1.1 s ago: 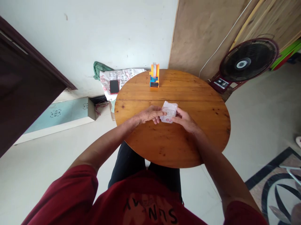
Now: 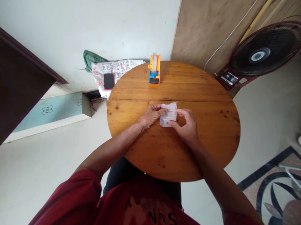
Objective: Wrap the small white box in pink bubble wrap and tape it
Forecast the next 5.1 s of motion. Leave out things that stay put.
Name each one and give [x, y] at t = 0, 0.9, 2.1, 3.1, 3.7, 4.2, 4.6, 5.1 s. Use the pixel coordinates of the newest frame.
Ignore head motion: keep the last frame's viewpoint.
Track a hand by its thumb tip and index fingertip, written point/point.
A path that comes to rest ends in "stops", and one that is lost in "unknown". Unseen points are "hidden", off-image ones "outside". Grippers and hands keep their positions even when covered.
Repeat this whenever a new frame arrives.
pink bubble wrap sheet: [168, 114] [168, 117] [170, 121] [171, 124] [172, 124] [169, 124] stops
small white box with red print: hidden [166, 122] [169, 124] [172, 124] [172, 125] [170, 125] [170, 125] [171, 122]
left hand: [172, 111]/[171, 110] [167, 109]/[168, 111] [173, 120]/[173, 115] [177, 120]/[174, 119] [173, 126]/[174, 118] [171, 126]/[174, 118] [171, 125]/[173, 117] [171, 122]/[173, 116]
right hand: [169, 121]/[176, 112] [168, 121]/[172, 115] [174, 120]/[174, 114] [177, 119]/[173, 120] [176, 120]/[172, 121] [174, 123]/[170, 120] [177, 125]/[170, 123] [182, 125]/[177, 125]

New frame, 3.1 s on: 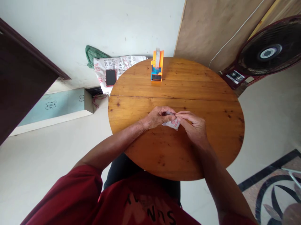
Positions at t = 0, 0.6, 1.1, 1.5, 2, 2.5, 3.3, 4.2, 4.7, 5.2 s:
left hand: [178, 119]/[176, 117] [174, 124]/[176, 116] [173, 124]/[175, 116] [172, 123]/[175, 116] [172, 121]/[174, 114] [170, 115]/[171, 109] [171, 113]/[171, 109] [162, 102]/[161, 103] [169, 113]/[170, 107] [173, 118]/[172, 113]
right hand: [178, 117]/[174, 118] [178, 118]/[173, 119] [175, 121]/[171, 119] [178, 124]/[171, 121] [184, 124]/[179, 123] [171, 128]/[177, 108] [172, 125]/[176, 108] [170, 128]/[174, 108] stops

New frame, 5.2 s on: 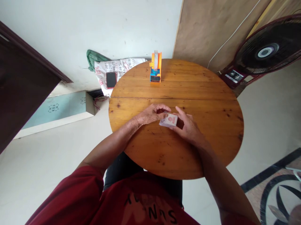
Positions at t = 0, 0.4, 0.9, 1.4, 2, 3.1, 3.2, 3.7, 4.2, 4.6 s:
left hand: [171, 117]/[171, 112] [170, 117]/[170, 112] [171, 117]/[171, 113] [171, 118]/[171, 113] [170, 118]/[171, 115] [171, 118]/[172, 115] [171, 118]/[171, 116] [167, 110]/[166, 109] [170, 117]/[171, 116] [172, 118]/[172, 117]
right hand: [170, 126]/[174, 106] [175, 124]/[174, 115] [172, 121]/[170, 121] [174, 119]/[173, 120] [173, 119]/[172, 121] [178, 121]/[173, 120] [176, 123]/[172, 122] [182, 118]/[180, 116] [178, 122]/[174, 119] [177, 121]/[173, 120]

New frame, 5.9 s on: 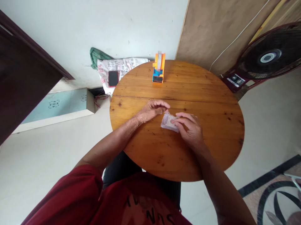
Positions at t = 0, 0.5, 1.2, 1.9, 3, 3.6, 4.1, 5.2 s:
left hand: [169, 110]/[169, 108] [169, 110]/[170, 109] [169, 110]/[169, 108] [169, 110]/[170, 109] [173, 121]/[173, 121] [172, 120]/[172, 120] [171, 119]/[171, 121] [171, 121]/[170, 123]
right hand: [176, 121]/[174, 122] [176, 121]/[174, 122] [181, 120]/[179, 121] [177, 120]/[176, 122] [178, 123]/[176, 115] [170, 127]/[174, 110] stops

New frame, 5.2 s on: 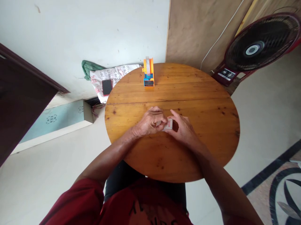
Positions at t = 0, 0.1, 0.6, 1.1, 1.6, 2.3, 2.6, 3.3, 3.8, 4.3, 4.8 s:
left hand: [165, 123]/[165, 124] [165, 123]/[165, 125] [163, 124]/[165, 126] [164, 119]/[165, 117] [159, 113]/[160, 112] [164, 121]/[167, 115] [165, 121]/[167, 115] [149, 99]/[154, 101] [155, 107]/[157, 106] [163, 127]/[167, 114] [166, 133]/[170, 112]
right hand: [166, 128]/[168, 109] [166, 128]/[168, 110] [165, 128]/[168, 109] [166, 129]/[168, 110] [163, 131]/[167, 111] [168, 123]/[168, 124] [168, 122]/[167, 123] [198, 106]/[188, 107] [176, 119]/[176, 118] [169, 123]/[168, 125] [172, 121]/[171, 124]

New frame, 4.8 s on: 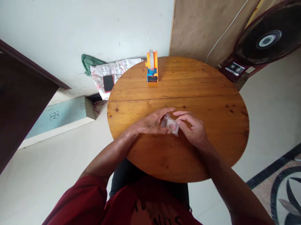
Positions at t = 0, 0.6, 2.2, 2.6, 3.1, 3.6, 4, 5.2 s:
pink bubble wrap sheet: [171, 125] [177, 121] [173, 122] [176, 120] [176, 114] [176, 116] [171, 113] [170, 112]
small white box with red print: [172, 126] [176, 125] [173, 133] stops
strip of clear tape: hidden [193, 113] [180, 92] stops
right hand: [179, 119]/[177, 122] [194, 111]/[192, 114] [175, 109]/[182, 111] [187, 105]/[187, 111] [191, 103]/[194, 106] [186, 103]/[180, 104] [193, 101]/[193, 105] [197, 102]/[195, 102]

